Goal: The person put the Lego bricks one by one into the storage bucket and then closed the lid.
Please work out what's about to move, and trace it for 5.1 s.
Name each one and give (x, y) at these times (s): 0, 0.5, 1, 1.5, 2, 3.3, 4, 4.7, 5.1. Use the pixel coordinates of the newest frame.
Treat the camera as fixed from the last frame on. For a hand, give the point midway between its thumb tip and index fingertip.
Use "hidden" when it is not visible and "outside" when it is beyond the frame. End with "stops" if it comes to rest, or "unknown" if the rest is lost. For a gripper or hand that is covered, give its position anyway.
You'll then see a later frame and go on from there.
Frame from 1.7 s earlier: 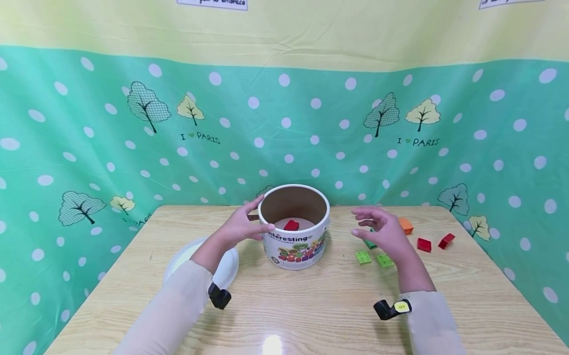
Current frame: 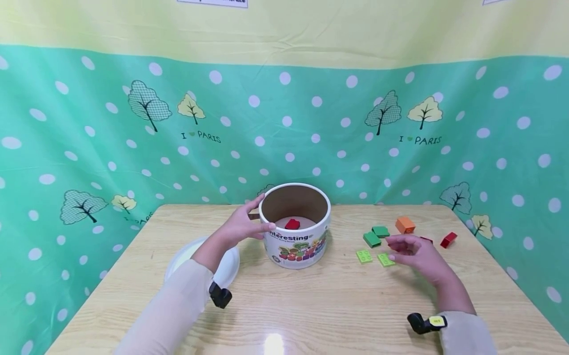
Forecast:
lime green Lego brick: (386, 259) (386, 259) (385, 261) (381, 255) (374, 249) (336, 210) (320, 193) (310, 188) (307, 213)
right hand: (387, 250) (386, 260) (385, 264) (380, 257) (373, 251) (335, 211) (319, 193) (308, 189) (311, 187)

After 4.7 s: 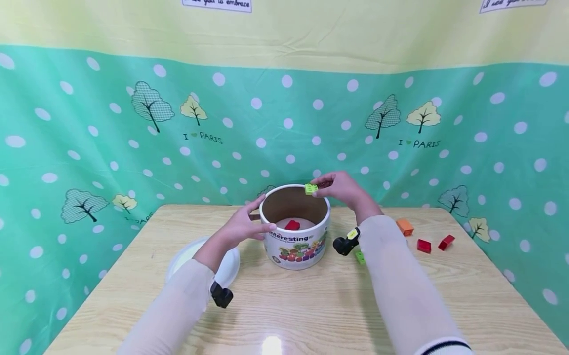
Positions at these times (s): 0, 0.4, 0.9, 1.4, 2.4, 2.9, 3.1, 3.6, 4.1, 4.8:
lime green Lego brick: (311, 189) (307, 214) hidden hidden hidden hidden hidden hidden hidden hidden
right hand: (309, 191) (311, 188) (320, 189) (330, 196) (353, 217) (361, 231) (363, 238) (365, 253) (364, 259) (364, 258)

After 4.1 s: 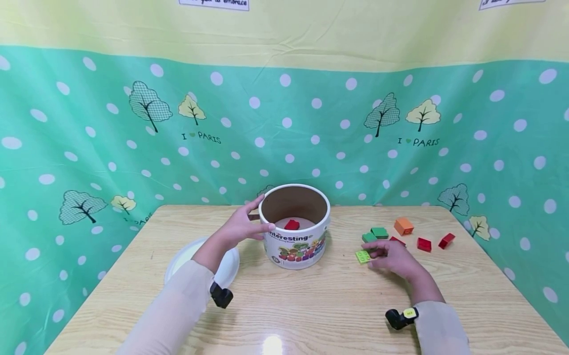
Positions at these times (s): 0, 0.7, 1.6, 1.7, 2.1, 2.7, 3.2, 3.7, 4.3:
lime green Lego brick: (363, 256) (363, 256) (355, 219) (352, 215) (342, 204) (336, 195) (326, 187) (312, 184) (304, 188)
right hand: (363, 259) (364, 257) (356, 222) (352, 217) (342, 207) (336, 195) (326, 188) (313, 185) (303, 189)

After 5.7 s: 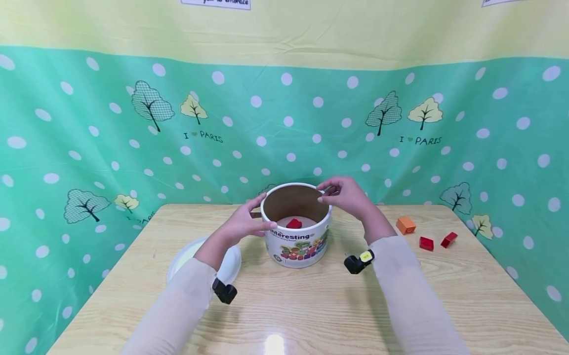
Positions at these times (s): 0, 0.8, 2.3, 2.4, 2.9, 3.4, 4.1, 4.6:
right hand: (316, 195) (344, 212) (397, 233) (399, 233) (409, 237) (402, 242) (399, 247) (394, 246)

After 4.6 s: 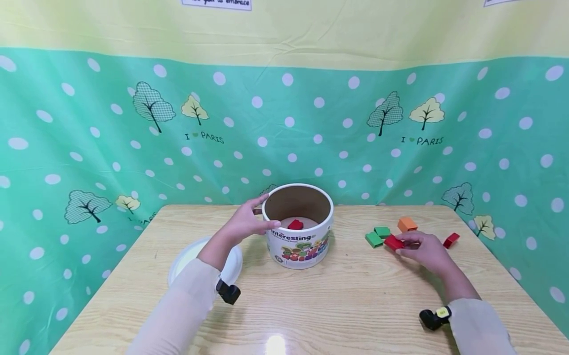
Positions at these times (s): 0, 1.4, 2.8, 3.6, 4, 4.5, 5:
red Lego brick: (394, 243) (369, 211) (329, 179) (309, 184) (308, 210) (308, 224) (308, 224)
right hand: (396, 247) (371, 213) (329, 181) (309, 184) (308, 187) (313, 186) (324, 190)

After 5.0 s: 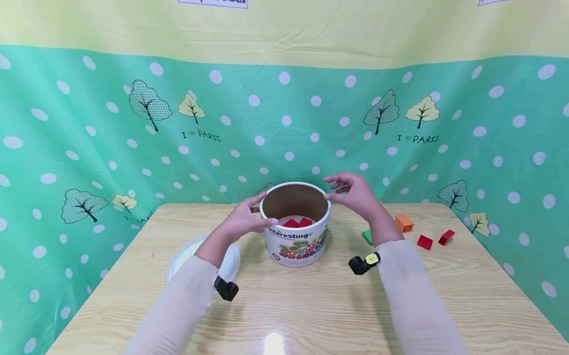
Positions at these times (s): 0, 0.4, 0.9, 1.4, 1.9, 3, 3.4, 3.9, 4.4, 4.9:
right hand: (321, 189) (333, 196) (348, 207) (361, 220) (368, 228) (369, 238) (369, 240) (367, 239) (367, 238) (363, 231)

